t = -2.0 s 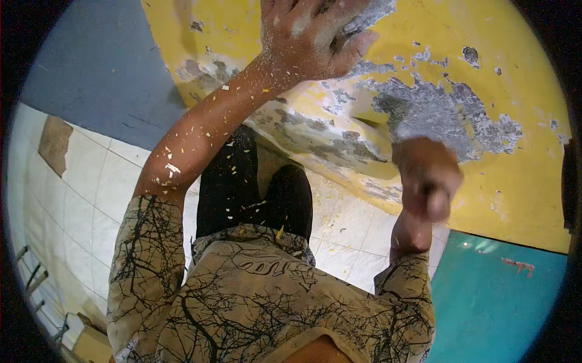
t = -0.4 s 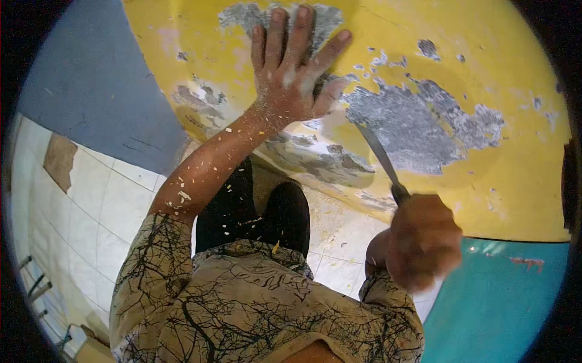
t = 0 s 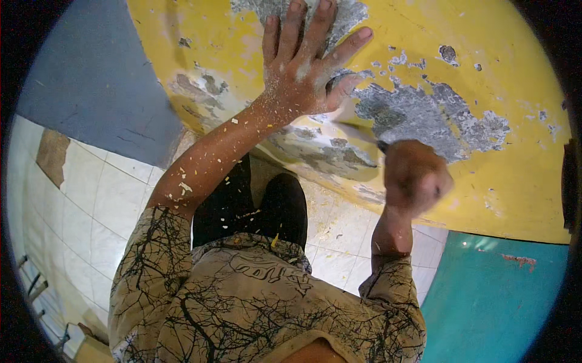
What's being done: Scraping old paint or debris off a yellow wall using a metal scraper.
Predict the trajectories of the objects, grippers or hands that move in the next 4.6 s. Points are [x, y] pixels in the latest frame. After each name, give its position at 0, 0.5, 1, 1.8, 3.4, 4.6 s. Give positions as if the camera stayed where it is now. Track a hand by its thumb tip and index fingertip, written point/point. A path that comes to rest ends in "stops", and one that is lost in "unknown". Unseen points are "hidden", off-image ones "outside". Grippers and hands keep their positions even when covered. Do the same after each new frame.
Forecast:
metal scraper with black handle: [375, 142] [395, 159] [403, 161] [401, 180] [387, 161] [361, 181]
left hand: [361, 68]/[365, 23] [352, 76]/[368, 41] [361, 70]/[367, 25] [347, 68]/[360, 28] [344, 75]/[351, 40] [336, 149]/[348, 148]
right hand: [421, 213]/[422, 205] [434, 240]/[423, 239] [426, 285]/[425, 261] [420, 196]/[421, 212] [383, 176]/[390, 196] [399, 267]/[388, 247]

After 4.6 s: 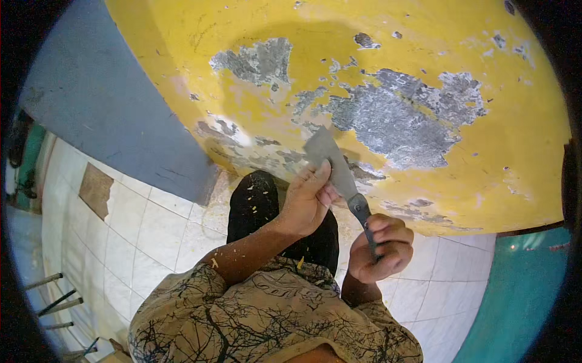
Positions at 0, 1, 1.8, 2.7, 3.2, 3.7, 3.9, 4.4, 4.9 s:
metal scraper with black handle: [345, 185] [352, 152] [346, 145] [338, 146] [332, 148] [332, 142] [333, 153] [327, 147] [346, 146]
left hand: [322, 162]/[336, 160] [339, 123]/[347, 146] [334, 118]/[342, 142] [328, 116]/[334, 140] [324, 119]/[331, 129] [328, 108]/[336, 121] [330, 114]/[336, 129] [326, 114]/[327, 135] [342, 116]/[339, 142]
right hand: [393, 263]/[383, 245] [349, 188]/[351, 179] [345, 182]/[346, 178] [331, 180]/[329, 177] [329, 181]/[325, 183] [326, 182]/[331, 173] [322, 186]/[330, 177] [320, 181]/[322, 171] [333, 182]/[329, 177]

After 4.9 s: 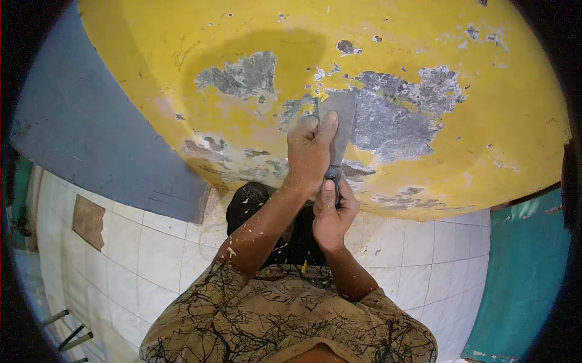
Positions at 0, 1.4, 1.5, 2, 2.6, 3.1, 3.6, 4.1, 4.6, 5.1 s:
metal scraper with black handle: [337, 148] [332, 144] [328, 131] [328, 145] [324, 149] [329, 138] [344, 144] [346, 145] [351, 133] [349, 138]
left hand: [332, 120]/[331, 145] [321, 112]/[323, 136] [319, 103]/[323, 128] [318, 111]/[317, 136] [315, 111]/[317, 135] [327, 104]/[328, 119] [338, 121]/[332, 147] [339, 126]/[326, 155] [342, 112]/[336, 144] [342, 114]/[333, 145]
right hand: [330, 184]/[325, 180] [324, 175]/[320, 178] [324, 172]/[319, 174] [321, 177]/[314, 178] [317, 178]/[312, 178] [320, 173]/[313, 178] [335, 174]/[327, 174] [331, 180]/[322, 182] [343, 169]/[331, 176] [345, 165]/[334, 184]

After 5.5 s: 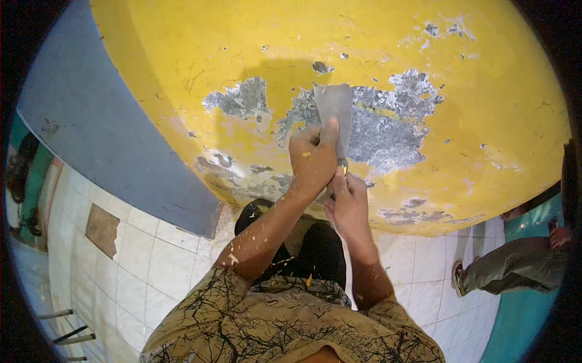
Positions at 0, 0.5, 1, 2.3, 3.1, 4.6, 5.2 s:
metal scraper with black handle: [341, 142] [334, 143] [341, 128] [337, 116] [336, 125] [361, 146] [359, 156]
left hand: [332, 125]/[326, 154] [323, 122]/[318, 152] [326, 104]/[318, 137] [326, 96]/[324, 128] [328, 93]/[326, 125] [358, 114]/[351, 147] [356, 126]/[342, 152]
right hand: [337, 169]/[332, 194] [331, 170]/[326, 196] [333, 154]/[328, 182] [331, 147]/[327, 179] [337, 144]/[332, 177] [354, 182]/[342, 182] [354, 182]/[343, 186]

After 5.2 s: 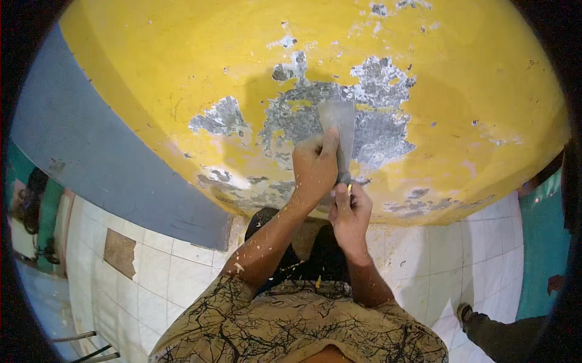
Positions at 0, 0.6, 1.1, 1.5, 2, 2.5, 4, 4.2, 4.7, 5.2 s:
metal scraper with black handle: [344, 154] [347, 148] [347, 139] [351, 139] [355, 136] [345, 139] [351, 135] [348, 133] [349, 134] [346, 137]
left hand: [334, 125]/[326, 153] [338, 118]/[330, 146] [337, 110]/[332, 138] [338, 109]/[337, 135] [344, 105]/[342, 129] [331, 109]/[331, 138] [336, 99]/[337, 129] [333, 104]/[336, 135] [338, 99]/[336, 130] [334, 120]/[326, 148]
right hand: [341, 181]/[332, 186] [343, 174]/[337, 194] [344, 169]/[339, 196] [347, 171]/[343, 200] [350, 168]/[348, 194] [344, 166]/[341, 194] [347, 158]/[343, 184] [344, 162]/[340, 188] [346, 158]/[343, 188] [343, 160]/[340, 192]

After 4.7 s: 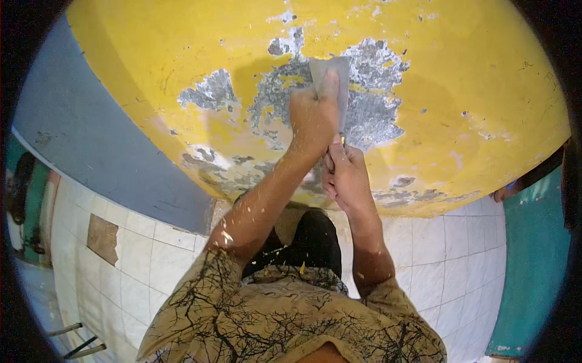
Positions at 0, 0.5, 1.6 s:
metal scraper with black handle: [341, 115] [338, 118] [356, 276]
left hand: [333, 79]/[328, 111] [327, 100]/[317, 128] [293, 111]/[282, 80]
right hand: [337, 138]/[332, 169] [333, 140]/[329, 172] [351, 280]/[350, 287]

